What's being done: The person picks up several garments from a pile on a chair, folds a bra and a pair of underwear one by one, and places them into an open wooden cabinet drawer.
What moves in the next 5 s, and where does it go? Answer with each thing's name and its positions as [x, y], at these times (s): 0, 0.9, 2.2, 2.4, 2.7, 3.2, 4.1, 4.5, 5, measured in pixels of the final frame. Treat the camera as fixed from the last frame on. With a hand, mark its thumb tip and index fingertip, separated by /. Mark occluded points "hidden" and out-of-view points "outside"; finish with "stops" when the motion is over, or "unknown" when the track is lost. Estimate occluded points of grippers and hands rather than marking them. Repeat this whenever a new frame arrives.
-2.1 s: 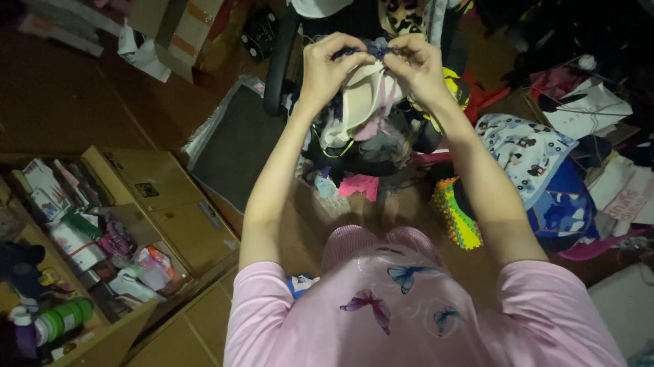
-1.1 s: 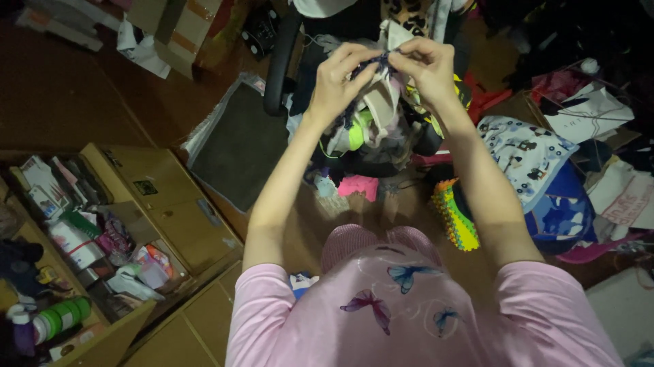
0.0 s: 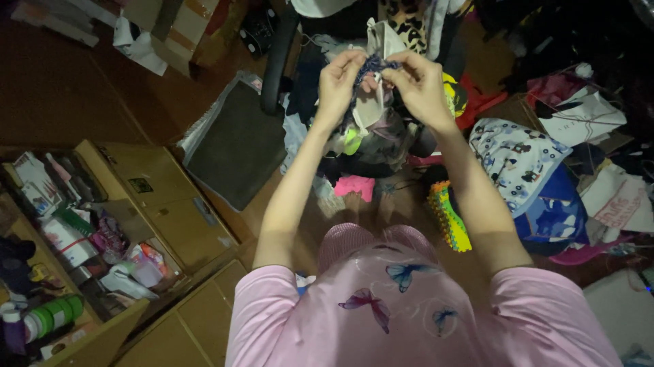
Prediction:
cream padded bra: [374, 90] [366, 103] [387, 109] [392, 111] [390, 101] [380, 89] [367, 67] [378, 56] [374, 59]
navy patterned strappy garment: [372, 66] [376, 71] [389, 75] [396, 74] [390, 77] [388, 83] [387, 91] [391, 85] [396, 76]
left hand: [362, 56]/[370, 56] [368, 80]/[367, 68] [380, 89]/[381, 64] [379, 80]/[386, 69] [377, 82]/[384, 70] [381, 94]/[372, 78] [383, 99]/[381, 89] [384, 98]/[379, 81] [391, 90]/[386, 79]
right hand: [387, 71]/[387, 67] [394, 64]/[395, 65] [395, 83]/[400, 66] [402, 74]/[406, 64] [406, 70]/[407, 67] [400, 94]/[409, 86] [394, 101]/[399, 98] [395, 95]/[405, 85] [400, 92]/[405, 85]

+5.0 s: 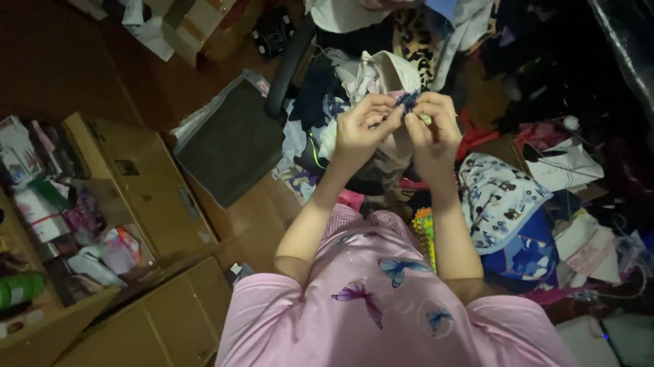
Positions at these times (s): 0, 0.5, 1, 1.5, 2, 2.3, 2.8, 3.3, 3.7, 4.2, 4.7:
cream padded bra: [388, 82] [388, 84] [390, 94] [394, 82] [384, 79] [382, 78] [389, 81] [394, 88] [396, 95] [393, 99] [396, 120]
navy patterned strappy garment: [407, 101] [389, 105] [389, 104] [390, 97] [385, 94] [390, 100] [402, 104] [412, 102] [404, 101] [404, 96] [402, 94]
left hand: [400, 113]/[396, 102] [381, 104]/[390, 93] [378, 96]/[382, 90] [387, 103]/[390, 88] [384, 105]/[389, 93] [389, 111]/[393, 94] [390, 114]/[392, 102] [392, 110]/[404, 90] [386, 102]/[395, 94] [394, 107]/[392, 96] [378, 102]/[388, 101]
right hand: [408, 116]/[414, 111] [398, 116]/[406, 113] [400, 114]/[404, 110] [402, 114]/[409, 110] [394, 107]/[399, 90] [400, 105]/[408, 100] [404, 103]/[414, 107] [408, 109]/[432, 103] [407, 106]/[416, 109] [414, 100]/[428, 104] [415, 92]/[429, 92]

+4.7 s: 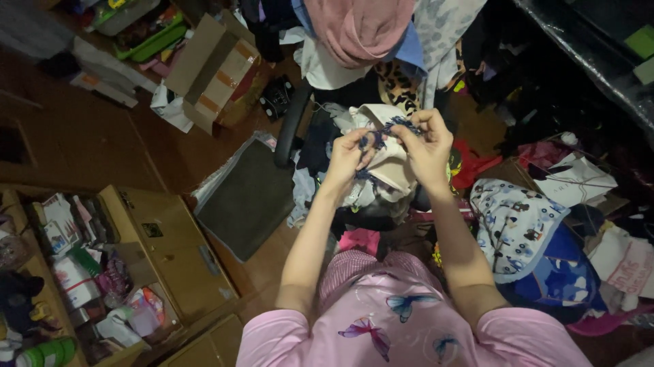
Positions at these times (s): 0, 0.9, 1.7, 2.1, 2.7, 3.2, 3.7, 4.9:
cream padded bra: [386, 153] [390, 151] [386, 153] [395, 157] [439, 151] [422, 130] [419, 144] [385, 164]
navy patterned strappy garment: [388, 131] [387, 132] [382, 144] [378, 142] hidden hidden hidden hidden
pale pink strappy garment: hidden hidden hidden hidden [388, 129] [373, 108] [361, 91] [330, 157]
left hand: [369, 140]/[378, 138] [376, 145]/[377, 132] [376, 134]/[382, 144] [370, 141]/[367, 139] [364, 81]/[362, 81] [413, 130]/[409, 121] [347, 100]/[340, 97] [380, 180]/[375, 157]
right hand: [397, 127]/[409, 126] [405, 122]/[412, 122] [379, 166]/[402, 153] [414, 137]/[410, 129] [439, 154]/[441, 143] [414, 148]/[416, 136] [419, 140]/[430, 129] [394, 196]/[385, 178]

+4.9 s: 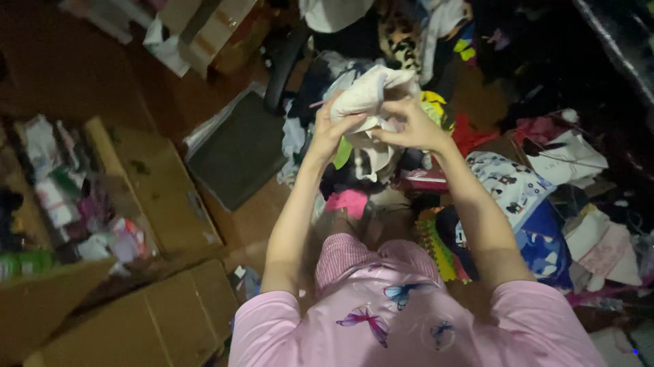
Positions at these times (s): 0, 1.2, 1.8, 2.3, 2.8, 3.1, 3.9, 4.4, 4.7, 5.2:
cream padded bra: [370, 102] [246, 364] outside [239, 351] [224, 308] [212, 307] [218, 302] [226, 304] [207, 299] [229, 278]
left hand: [364, 118]/[362, 95] outside/[199, 357] [232, 366]/[228, 349] [223, 359]/[203, 342] [219, 358]/[220, 353] [209, 346]/[218, 309] [202, 337]/[194, 322] [206, 343]/[203, 325] [220, 339]/[211, 323] [256, 318]/[237, 314]
right hand: [375, 135]/[369, 117] [245, 355]/[230, 342] outside [216, 350]/[204, 334] [205, 293]/[206, 291] [198, 299]/[195, 295] [235, 288]/[217, 276] [235, 264]/[229, 275] [212, 243]/[189, 264] [227, 247]/[217, 258]

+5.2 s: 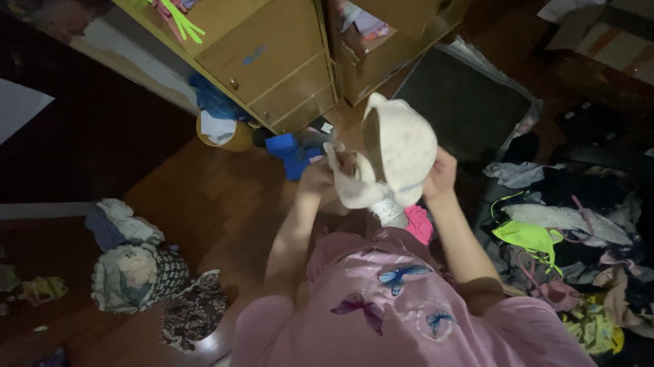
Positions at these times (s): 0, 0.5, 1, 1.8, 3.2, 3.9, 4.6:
cream padded bra: [388, 153] [381, 170] [355, 127] hidden hidden hidden hidden
left hand: [345, 182]/[349, 164] [350, 164]/[357, 148] [341, 105]/[348, 102] [241, 97]/[249, 88] [435, 194]/[444, 197] [526, 270]/[524, 270] [539, 248]/[549, 244]
right hand: [429, 149]/[413, 139] [400, 162]/[386, 143] [368, 123]/[362, 103] outside [468, 205]/[471, 201] [554, 319]/[561, 321] [521, 281]/[526, 284]

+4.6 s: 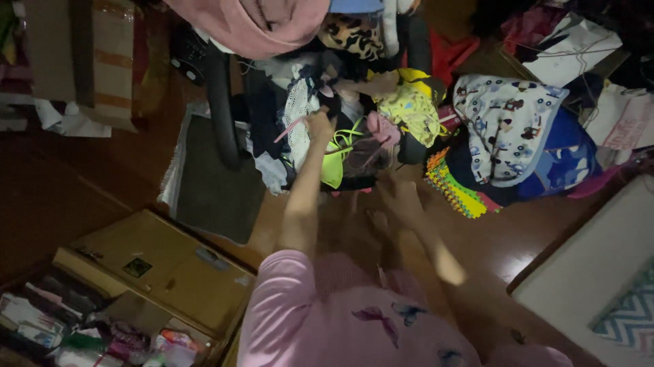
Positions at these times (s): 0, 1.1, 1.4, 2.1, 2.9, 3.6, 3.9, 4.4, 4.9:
black underwear: hidden [366, 200] [413, 262] outside outside outside outside outside outside
left hand: [336, 117]/[329, 107] [348, 161]/[334, 129] [361, 223]/[350, 209] outside/[421, 364] outside outside outside outside outside
right hand: [380, 184]/[381, 171] [389, 231]/[375, 213] [456, 276]/[441, 261] outside outside outside outside outside outside

